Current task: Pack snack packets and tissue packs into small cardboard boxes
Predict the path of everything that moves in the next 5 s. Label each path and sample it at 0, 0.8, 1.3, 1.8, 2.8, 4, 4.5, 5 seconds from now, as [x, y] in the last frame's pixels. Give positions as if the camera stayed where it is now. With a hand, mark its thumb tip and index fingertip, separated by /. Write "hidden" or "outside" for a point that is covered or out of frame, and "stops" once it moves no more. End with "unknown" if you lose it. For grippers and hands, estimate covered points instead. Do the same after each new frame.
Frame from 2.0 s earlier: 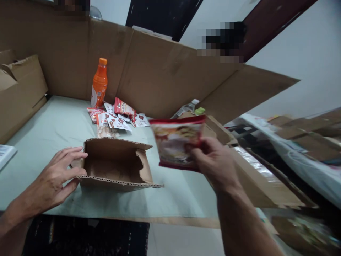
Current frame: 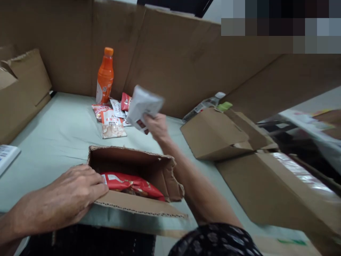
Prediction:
small cardboard box with taped flap: [133, 181] [128, 185] [136, 177] [132, 180] [133, 183] [128, 179] [125, 175] [127, 178]
white pouch with dark red squares: hidden [125, 121] [128, 116] [136, 112] [182, 173] [120, 167] [125, 168] [125, 168]
left hand: [91, 194]/[112, 196] [89, 200]/[102, 199] [99, 199]/[109, 197] [89, 199]/[109, 200] [92, 193]/[107, 198] [95, 190]/[105, 196] [95, 184]/[110, 169] [66, 184]/[63, 158]

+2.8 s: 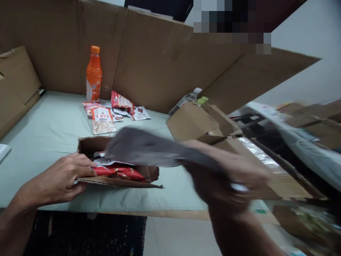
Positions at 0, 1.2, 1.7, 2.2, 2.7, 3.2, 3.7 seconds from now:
small cardboard box with taped flap: [117, 165] [111, 165] [110, 163] [113, 163] [111, 163] [112, 165] [116, 161]
white pouch with dark red squares: [152, 149] [109, 157] [114, 156] [114, 156] [114, 156] hidden hidden
left hand: [82, 179]/[96, 182] [86, 176]/[95, 181] [85, 170]/[98, 157] [58, 172]/[55, 149] [66, 169]/[67, 140] [86, 159]/[94, 149] [87, 157]/[97, 151]
right hand: [171, 158]/[157, 156] [126, 159]/[121, 163] [147, 163]/[137, 162] [141, 157]/[130, 145] [145, 157]/[134, 144] [142, 178]/[131, 155] [125, 181]/[118, 153]

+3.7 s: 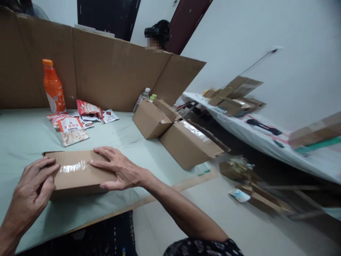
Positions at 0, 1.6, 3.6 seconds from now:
small cardboard box with taped flap: [77, 173] [160, 151] [160, 151]
small cardboard box with taped flap: hidden outside [38, 184]
orange and white snack packet: [72, 130] [72, 130] [62, 139]
left hand: [52, 177]/[63, 168] outside [6, 235]/[25, 225]
right hand: [98, 189]/[88, 164] [142, 158]/[142, 152] [72, 138]/[73, 140]

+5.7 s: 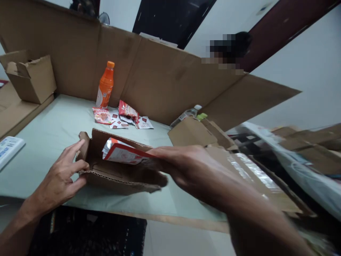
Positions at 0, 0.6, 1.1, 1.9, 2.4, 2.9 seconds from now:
orange and white snack packet: [128, 154] [103, 163] [112, 175] stops
small pink and red snack packet: [102, 116] [102, 116] [102, 116] [102, 116] [126, 138] [140, 142]
left hand: [82, 170]/[87, 172] [82, 167]/[85, 172] [98, 183]/[103, 181] [96, 185]/[96, 189] [88, 182]/[99, 190] [90, 177]/[97, 187]
right hand: [150, 159]/[138, 166] [129, 163]/[124, 169] [124, 178]/[121, 186] [110, 125]/[106, 118] [132, 135]/[128, 136] [137, 156]/[136, 155]

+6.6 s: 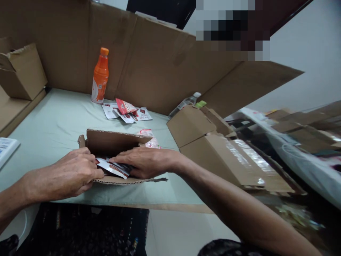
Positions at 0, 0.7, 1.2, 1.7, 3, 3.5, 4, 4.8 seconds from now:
small cardboard box with taped flap: [118, 158] [115, 156] [118, 158] [118, 156] hidden [115, 155] [114, 152] [118, 153]
small pink and red snack packet: [149, 139] [149, 139] [149, 139] [149, 139] [155, 137] [110, 152] [107, 152] [120, 147]
white pouch with dark red squares: [126, 117] [126, 117] [122, 114] [180, 83] [115, 160] [115, 160] [115, 160] hidden
left hand: [91, 177]/[96, 184] [91, 173]/[103, 168] [94, 178]/[105, 176] [93, 175]/[101, 179] unknown
right hand: [128, 171]/[108, 166] [115, 162]/[108, 161] [121, 121]/[124, 118] [169, 122]/[167, 132] [151, 137]/[155, 136] [124, 156]/[119, 149] [109, 153]/[103, 155] [139, 152]/[136, 126]

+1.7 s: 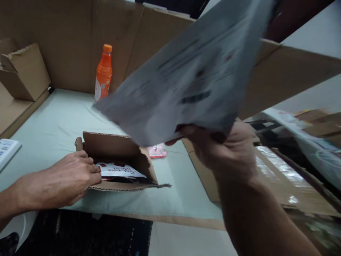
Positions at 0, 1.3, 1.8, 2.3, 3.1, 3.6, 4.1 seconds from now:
small cardboard box with taped flap: [117, 162] hidden [115, 161] [113, 158] [116, 159] [110, 160] [173, 136]
small pink and red snack packet: [157, 151] [160, 141] [110, 157] [106, 157] [120, 154] hidden hidden
white pouch with dark red squares: [192, 82] [114, 166] [114, 166] [114, 166] hidden hidden hidden
right hand: [177, 129]/[174, 140] [156, 141]/[161, 139] [124, 162]/[119, 154] [109, 158]/[102, 160] [140, 160]/[139, 130] [131, 178]/[119, 147] [182, 146]/[191, 133]

